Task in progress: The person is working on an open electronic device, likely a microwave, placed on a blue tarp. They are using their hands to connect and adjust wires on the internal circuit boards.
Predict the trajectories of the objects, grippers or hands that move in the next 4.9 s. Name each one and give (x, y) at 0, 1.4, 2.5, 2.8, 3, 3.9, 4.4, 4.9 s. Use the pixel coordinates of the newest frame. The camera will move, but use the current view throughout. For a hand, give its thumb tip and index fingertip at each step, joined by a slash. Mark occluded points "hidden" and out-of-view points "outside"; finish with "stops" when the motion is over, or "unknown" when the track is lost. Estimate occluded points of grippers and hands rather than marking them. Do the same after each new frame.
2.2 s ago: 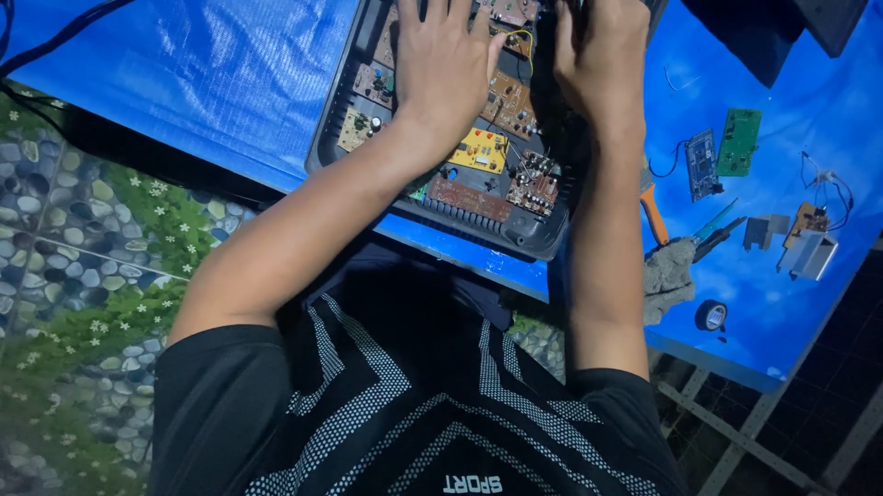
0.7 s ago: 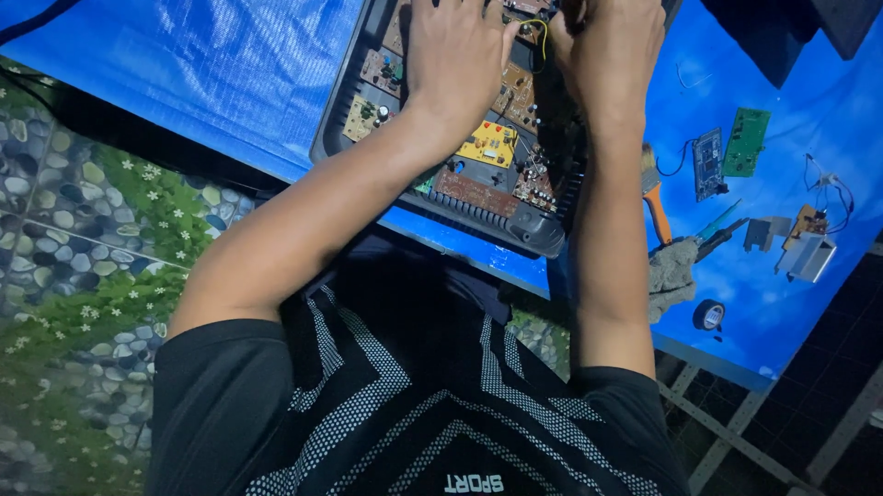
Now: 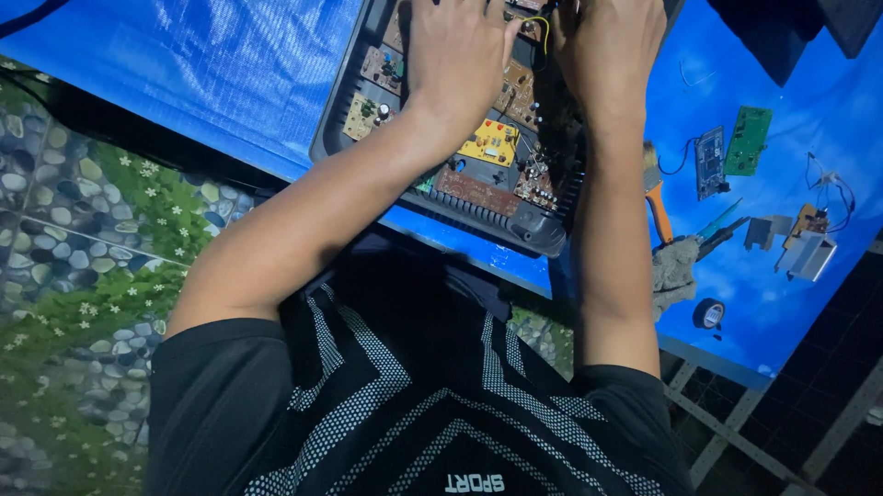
left hand: (512, 7)/outside (508, 12)/outside (510, 8)/outside (513, 8)/outside (511, 10)/outside (512, 4)/(479, 17) (500, 5)/(488, 4) (490, 9)/outside
right hand: outside (566, 8)/(566, 1) (564, 32)/(569, 21) (566, 31)/(567, 17) (566, 31)/(568, 18) (565, 20)/(575, 15) (564, 26)/(573, 12) (566, 29)/(567, 11)

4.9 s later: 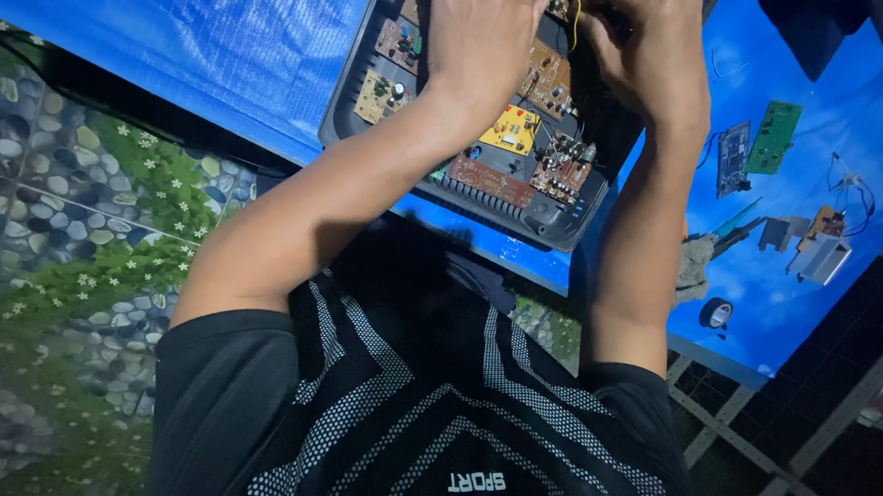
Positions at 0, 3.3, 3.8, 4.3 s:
right hand: (590, 19)/outside outside outside/(617, 8) (599, 4)/(611, 13)

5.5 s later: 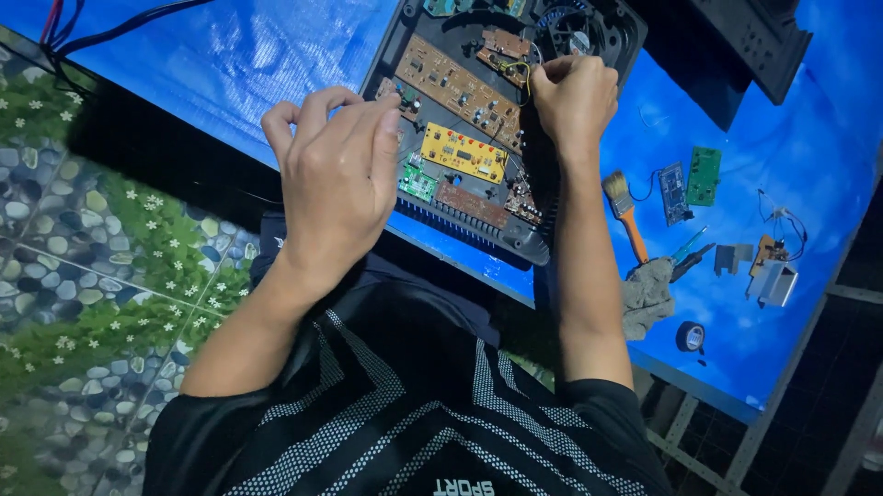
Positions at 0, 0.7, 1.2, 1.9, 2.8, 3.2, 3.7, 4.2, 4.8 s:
thin white wire: (537, 52) (566, 50) (535, 60) (529, 55) (528, 49) (525, 50) (524, 54) (522, 53) (510, 55)
left hand: (394, 115)/(398, 97) (452, 117)/(454, 79) (476, 67)/(485, 32) (475, 62)/(470, 46) (476, 65)/(467, 63) (479, 63)/(471, 55) stops
right hand: (544, 70)/(551, 72) (567, 70)/(569, 73) (545, 75)/(548, 79) (541, 66)/(544, 65) (541, 59)/(545, 58) (540, 59)/(542, 57) (536, 61)/(541, 50) (530, 59)/(537, 48) (525, 54)/(526, 45)

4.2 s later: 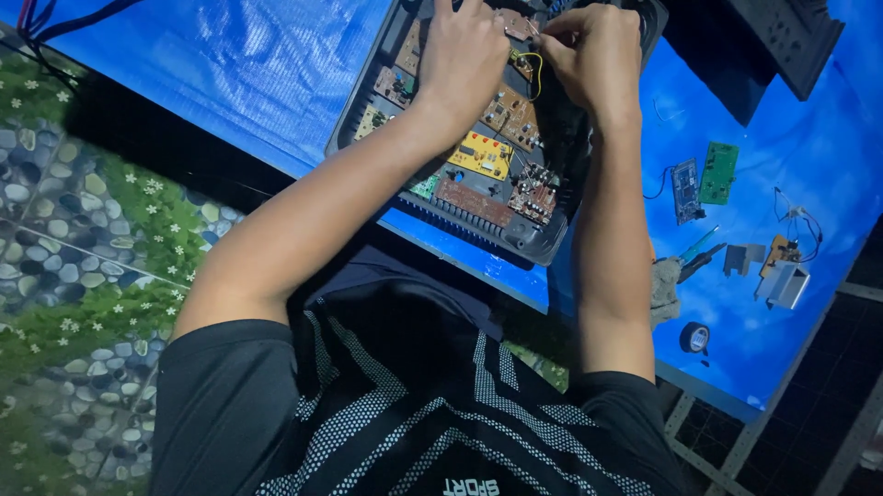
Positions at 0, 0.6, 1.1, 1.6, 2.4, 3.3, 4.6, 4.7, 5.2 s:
thin white wire: (535, 29) (522, 32) hidden hidden hidden hidden (569, 2) stops
left hand: (486, 41)/(481, 32) (489, 43)/(483, 33) (490, 27)/outside unknown
right hand: (544, 35)/(552, 23) (538, 30)/(539, 20) (542, 31)/(542, 18) (521, 58)/(529, 34) (517, 64)/(515, 40) (554, 41)/(543, 9) (585, 43)/(579, 12) (630, 40)/(630, 19) (763, 100)/(771, 82)

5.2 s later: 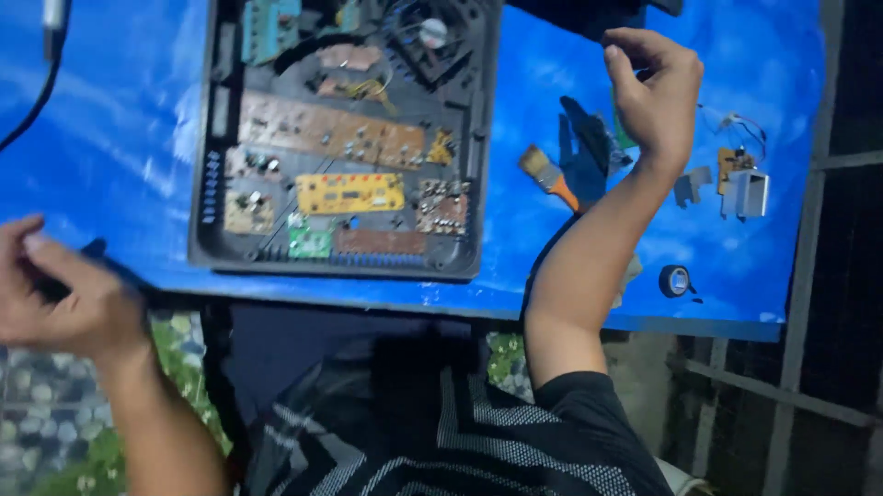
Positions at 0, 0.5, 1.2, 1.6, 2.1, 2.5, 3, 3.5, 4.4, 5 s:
short thin white wire: (539, 82) (539, 82) (535, 42) hidden hidden hidden (379, 291) (403, 285) (333, 223) (303, 248)
left hand: (32, 241)/(40, 211) (34, 217)/(45, 192) (24, 261)/(14, 230) (208, 253)/(208, 232) (394, 269)/(388, 241) (414, 289)/(406, 283) (395, 297)/(400, 303) (382, 307)/(384, 318) (336, 270)/(320, 233) (285, 256)/(310, 235)
right hand: (611, 51)/(612, 31) (617, 66)/(625, 36) (524, 43)/(539, 29) (512, 40)/(514, 39) (546, 9)/outside (383, 300)/(365, 294) (390, 317)/(353, 293) (441, 276)/(425, 270) (361, 215)/(349, 204) (340, 245)/(319, 234)

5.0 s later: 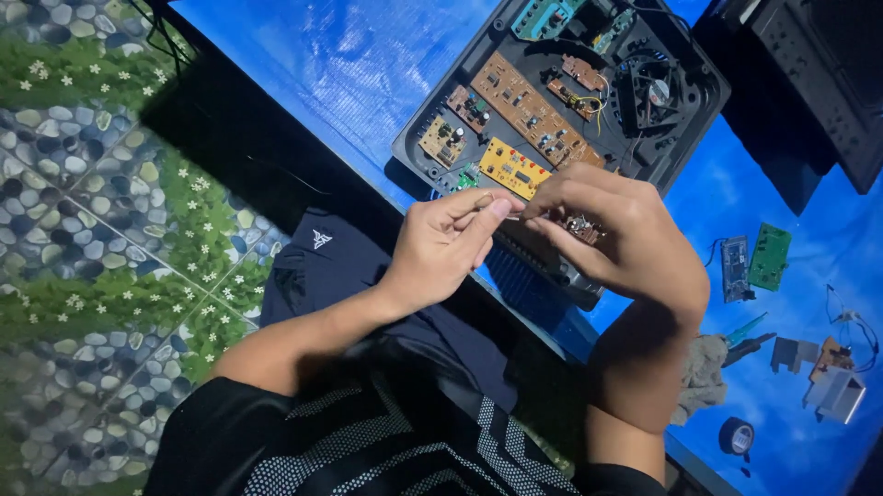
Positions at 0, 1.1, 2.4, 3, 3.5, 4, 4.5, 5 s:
short thin white wire: (512, 215) (496, 193) (521, 173) (514, 128) (494, 109) (483, 105) (471, 102) (467, 97)
left hand: (499, 212)/(521, 210) (496, 203)/(492, 243) (500, 199)/(500, 230) (457, 118)/(451, 100) (459, 133)/(445, 108) (457, 139)/(452, 100) stops
right hand: (537, 229)/(535, 211) (511, 202)/(496, 184) (540, 154)/(529, 140) (531, 132)/(530, 120) (515, 110)/(508, 93) (502, 109)/(491, 82) (499, 103)/(484, 77) (486, 98)/(481, 70)

